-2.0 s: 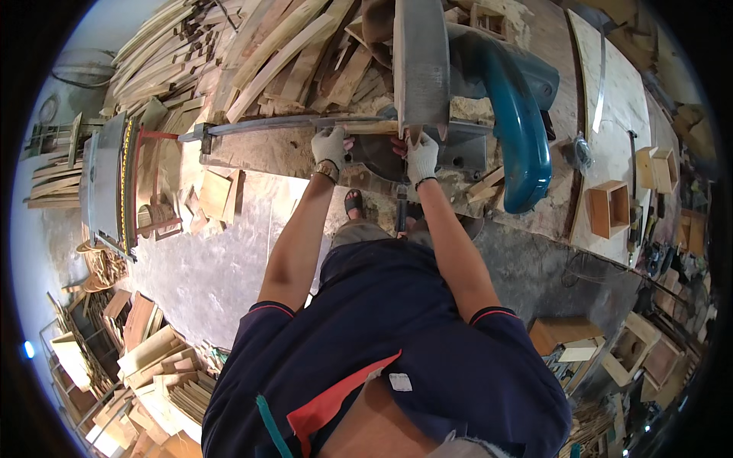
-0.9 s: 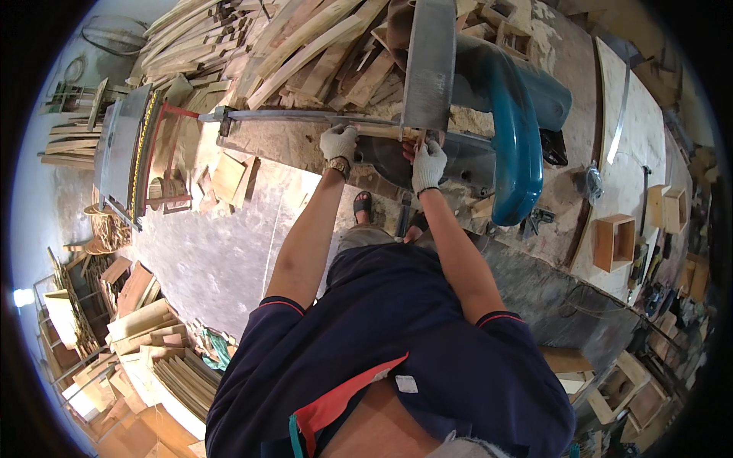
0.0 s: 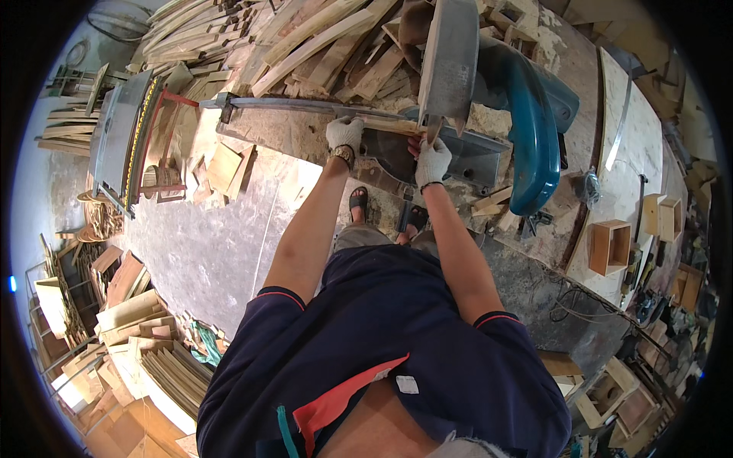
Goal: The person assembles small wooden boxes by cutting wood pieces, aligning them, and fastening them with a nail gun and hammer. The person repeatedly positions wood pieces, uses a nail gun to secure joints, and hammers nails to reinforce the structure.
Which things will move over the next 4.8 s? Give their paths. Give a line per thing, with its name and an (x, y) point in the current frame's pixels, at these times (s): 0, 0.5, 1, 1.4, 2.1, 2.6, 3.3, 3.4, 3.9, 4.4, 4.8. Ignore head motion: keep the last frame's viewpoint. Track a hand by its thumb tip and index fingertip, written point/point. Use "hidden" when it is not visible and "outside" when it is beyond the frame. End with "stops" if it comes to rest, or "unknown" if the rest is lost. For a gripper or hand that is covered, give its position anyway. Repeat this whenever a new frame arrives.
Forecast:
teal miter saw head: (499, 89) (499, 89) (480, 83) (442, 109) (454, 141) (450, 136) (452, 143) (446, 131) (509, 92) (475, 71) (475, 71)
short wood strip: (388, 126) (389, 128) (402, 129) (411, 128) (410, 127) (406, 126) (403, 128) (401, 124) (410, 131) (374, 156) (382, 155)
short wood strip: (388, 120) (389, 123) (399, 124) (408, 122) (407, 120) (402, 119) (401, 122) (399, 119) (409, 124) (367, 151) (380, 154)
left hand: (361, 118)/(356, 120) (361, 114)/(359, 121) (379, 115)/(375, 123) (385, 115)/(380, 121) (385, 115)/(382, 124) (382, 114)/(380, 123) (381, 114)/(381, 122) (377, 112)/(377, 120) (397, 144)/(393, 121) (363, 170)/(350, 160) (375, 169)/(364, 160)
right hand: (425, 133)/(420, 132) (425, 134)/(423, 129) (584, 153)/(569, 131) (515, 171)/(534, 150) (471, 220)/(486, 207) (467, 223)/(483, 203) (452, 221)/(476, 204) (465, 215)/(488, 196) (524, 131)/(520, 126) (411, 149)/(411, 130) (429, 204)/(427, 186)

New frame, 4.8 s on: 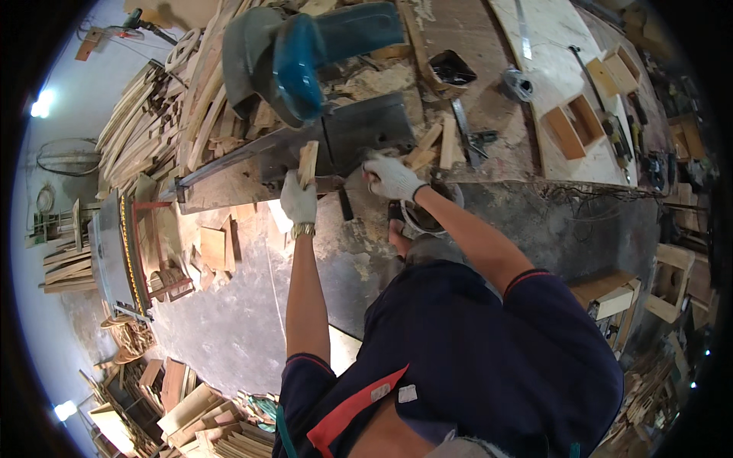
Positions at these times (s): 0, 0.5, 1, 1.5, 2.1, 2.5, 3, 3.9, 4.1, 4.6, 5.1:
short wood strip: (310, 164) (411, 193) (426, 113) (580, 159) (578, 130) (576, 129) (579, 138) (578, 144) stops
short wood strip: (304, 163) (403, 193) (450, 114) (487, 117) stops
left hand: (310, 179)/(298, 176) (412, 205)/(404, 205) (428, 117)/(416, 124) (576, 151)/(577, 161) (580, 137)/(573, 144) (581, 139)/(568, 141) (584, 142)/(572, 134) (590, 153)/(581, 138) (588, 152)/(577, 138) stops
right hand: (373, 185)/(364, 171) (444, 325)/(431, 319) (543, 274)/(546, 270) (612, 198)/(611, 185) (601, 147)/(598, 141) (590, 147)/(594, 144) (589, 134)/(581, 132) (586, 140)/(580, 135) (589, 141)/(584, 133) (586, 134)/(582, 127) (583, 135)/(581, 132)

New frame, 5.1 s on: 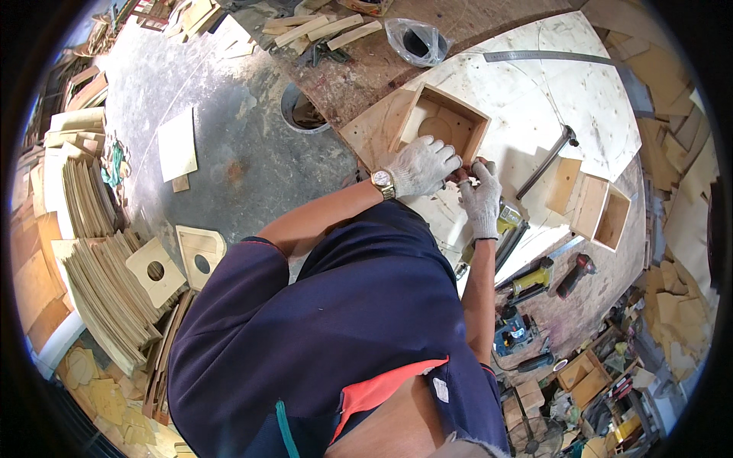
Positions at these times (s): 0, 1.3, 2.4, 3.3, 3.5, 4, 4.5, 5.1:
short wood strip: (441, 166) (433, 165) (422, 166) (405, 155) (407, 155) (410, 156) (410, 155) (432, 146)
small open wooden box: (442, 128) (439, 131) (433, 128) (418, 118) (419, 118) (421, 119) (421, 119) (415, 137)
yellow pneumatic nail gun: (508, 229) (508, 229) (505, 230) (494, 216) (492, 215) (492, 217) (486, 215) (510, 255)
left hand: (442, 181)/(449, 164) (432, 172)/(442, 160) (427, 174)/(432, 153) (408, 164)/(409, 145) (410, 165)/(411, 144) (413, 166)/(411, 143) (413, 166)/(413, 143) (443, 157)/(429, 135)
right hand: (460, 171)/(464, 170) (458, 173)/(457, 169) (472, 219)/(513, 224) (473, 208)/(468, 198) (472, 206)/(467, 195) (473, 208)/(468, 199) (467, 206)/(462, 198) (490, 243)/(495, 234)

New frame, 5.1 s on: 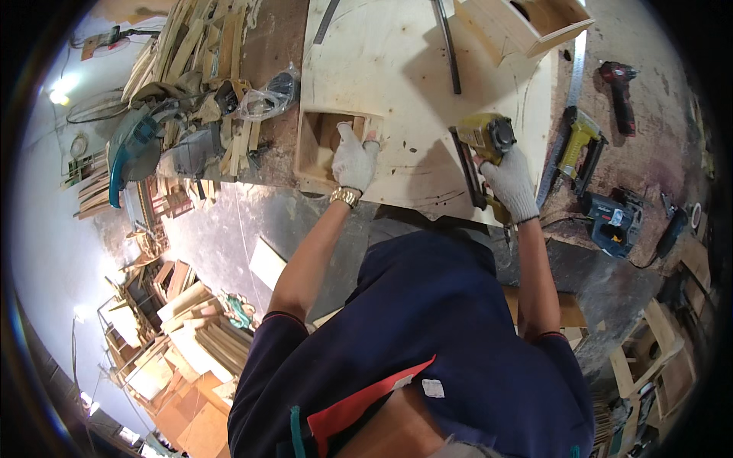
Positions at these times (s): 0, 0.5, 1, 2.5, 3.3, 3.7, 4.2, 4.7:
short wood strip: (359, 137) (407, 104) (418, 101) (411, 112) (402, 108) hidden hidden hidden
small open wooden box: (337, 147) (412, 139) (412, 140) (408, 149) (404, 143) (371, 94) (394, 84) (395, 86)
yellow pneumatic nail gun: (486, 155) (502, 167) (507, 167) (489, 129) (523, 153) (535, 172) (432, 112) (416, 101)
left hand: (374, 135)/(349, 133) (406, 128)/(393, 111) (414, 111)/(410, 100) (401, 121)/(399, 107) (388, 125)/(386, 107) (390, 123)/(389, 86) (388, 68)/(376, 69) (390, 67)/(380, 67)
right hand: (476, 158)/(479, 144) (494, 173)/(512, 156) (505, 165)/(503, 154) (490, 128)/(479, 124) (522, 150)/(518, 139) (528, 167)/(526, 156) (426, 113)/(445, 103) (413, 98)/(434, 89)

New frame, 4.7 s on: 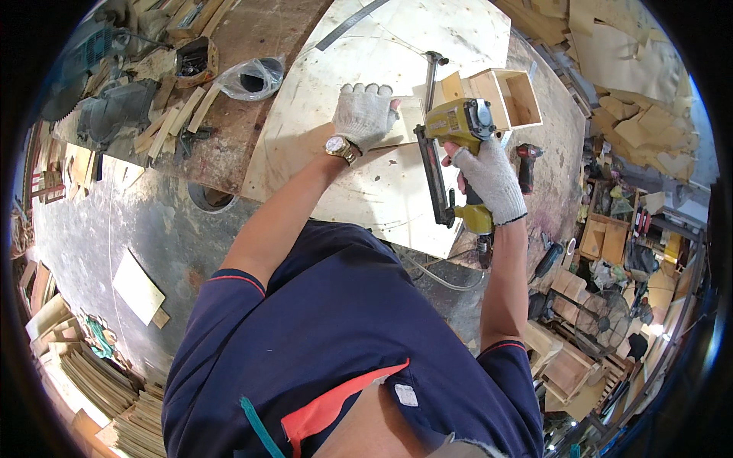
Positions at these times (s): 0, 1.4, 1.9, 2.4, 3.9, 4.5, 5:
short wood strip: (203, 108) (203, 108) (203, 108) (206, 103) (365, 165) (354, 158) (356, 155)
small open wooden box: (389, 121) (378, 115) (376, 128) (379, 138) (359, 187) (352, 186) (353, 184)
yellow pneumatic nail gun: (455, 149) (435, 197) (440, 204) stops
left hand: (396, 104)/(382, 100) (387, 136)/(395, 89) (315, 147)/(296, 127) (207, 120)/(192, 118) (339, 171)/(341, 155) (326, 168)/(331, 119) (370, 157)/(384, 136)
right hand: (446, 144)/(448, 141) (424, 199)/(452, 181) (402, 160)/(435, 124) (407, 171)/(425, 119) (380, 175)/(382, 155) stops

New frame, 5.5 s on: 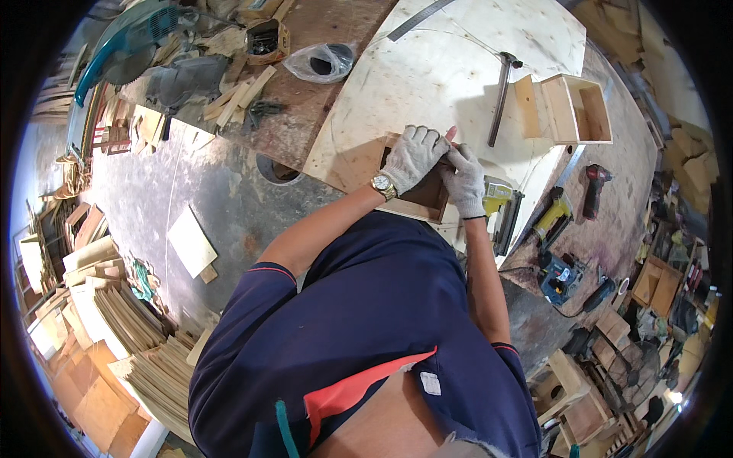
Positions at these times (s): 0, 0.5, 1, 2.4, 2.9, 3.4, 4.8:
small open wooden box: (416, 177) (408, 176) (404, 173) (410, 176) (415, 176) (413, 174) (401, 174)
left hand: (436, 150)/(450, 128) (420, 145)/(433, 125) (412, 145)/(425, 129) (420, 153)/(432, 133) (422, 152)/(433, 126) (423, 152)/(434, 131) (406, 150)/(418, 133)
right hand: (442, 169)/(443, 145) (439, 170)/(446, 147) (432, 166)/(443, 146) (439, 169)/(442, 147) (448, 165)/(443, 145) (447, 162)/(443, 141) (446, 149)/(447, 143)

